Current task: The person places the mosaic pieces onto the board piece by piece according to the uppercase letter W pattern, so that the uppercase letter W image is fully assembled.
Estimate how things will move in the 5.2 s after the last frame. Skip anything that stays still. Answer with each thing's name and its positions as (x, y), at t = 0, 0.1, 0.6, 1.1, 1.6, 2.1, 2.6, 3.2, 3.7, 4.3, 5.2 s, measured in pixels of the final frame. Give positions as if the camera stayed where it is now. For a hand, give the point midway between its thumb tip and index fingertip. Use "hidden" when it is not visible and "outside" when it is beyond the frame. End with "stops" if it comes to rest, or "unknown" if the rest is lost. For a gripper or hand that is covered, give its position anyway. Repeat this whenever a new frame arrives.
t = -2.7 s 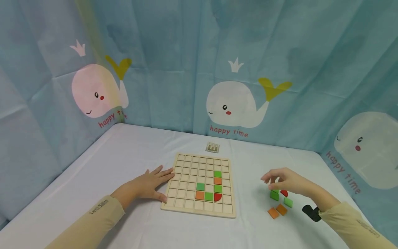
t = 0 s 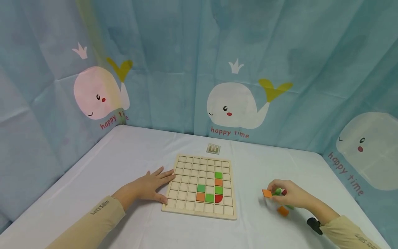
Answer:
orange square tile: (267, 194) (266, 190) (257, 181) (248, 180) (240, 175) (229, 173) (223, 174) (212, 174) (205, 177) (203, 180) (202, 181)
right hand: (266, 198) (264, 195) (255, 186) (246, 182) (236, 175) (226, 171) (219, 172) (209, 173) (202, 176) (198, 180) (202, 176)

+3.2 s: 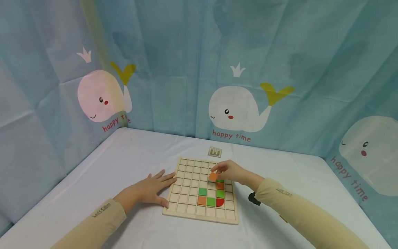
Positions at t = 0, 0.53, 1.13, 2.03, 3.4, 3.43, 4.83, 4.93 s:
orange square tile: (213, 177) (206, 180) (204, 183) stops
right hand: (210, 176) (203, 179) (200, 183) (204, 179) (266, 184) (268, 184) (282, 197) (283, 199)

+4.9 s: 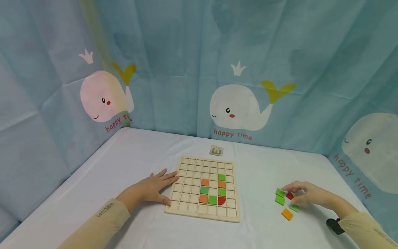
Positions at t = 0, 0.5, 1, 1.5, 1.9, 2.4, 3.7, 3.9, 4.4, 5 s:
yellow-orange square tile: (287, 214) (287, 214) (287, 213) (284, 207) (270, 189) (255, 176) (234, 169) (231, 168) (224, 168) (216, 170)
right hand: (284, 197) (284, 214) (286, 216) (285, 207) (271, 192) (253, 177) (232, 169) (229, 169) (223, 169) (213, 170)

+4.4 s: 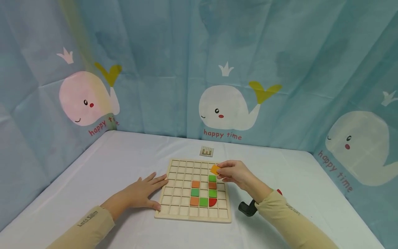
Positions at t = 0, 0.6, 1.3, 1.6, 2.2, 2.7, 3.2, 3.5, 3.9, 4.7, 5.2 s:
yellow-orange square tile: (215, 169) (207, 171) (193, 175) (187, 177) (181, 180) (179, 182) stops
right hand: (214, 170) (204, 172) (190, 175) (185, 178) (177, 180) (175, 182) (175, 182) (176, 182) (181, 175) (173, 185) (175, 184)

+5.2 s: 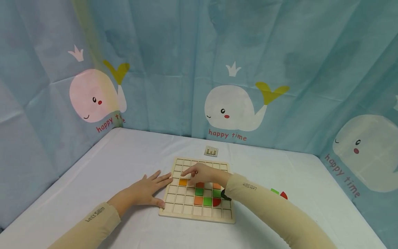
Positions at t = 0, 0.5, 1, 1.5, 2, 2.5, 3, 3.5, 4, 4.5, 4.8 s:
green square tile: (275, 192) (275, 192) (275, 192) (275, 192) (275, 192) (275, 192) (275, 192) (273, 192) (273, 192) (271, 188) (269, 185)
right hand: (180, 182) (204, 180) (225, 177) (242, 176) (261, 178) (272, 186) (270, 192) (271, 195) (270, 195) (270, 192) (267, 189)

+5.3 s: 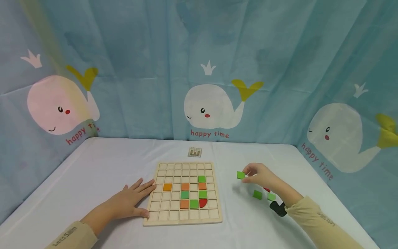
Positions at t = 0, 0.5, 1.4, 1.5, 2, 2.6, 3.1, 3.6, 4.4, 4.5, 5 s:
green square tile: (241, 175) (226, 175) (212, 183) (209, 186) (196, 195) (183, 203) (176, 203) stops
right hand: (239, 180) (224, 180) (210, 188) (207, 190) (194, 202) (181, 211) (173, 210) (172, 211) (193, 195) (199, 192) (228, 181)

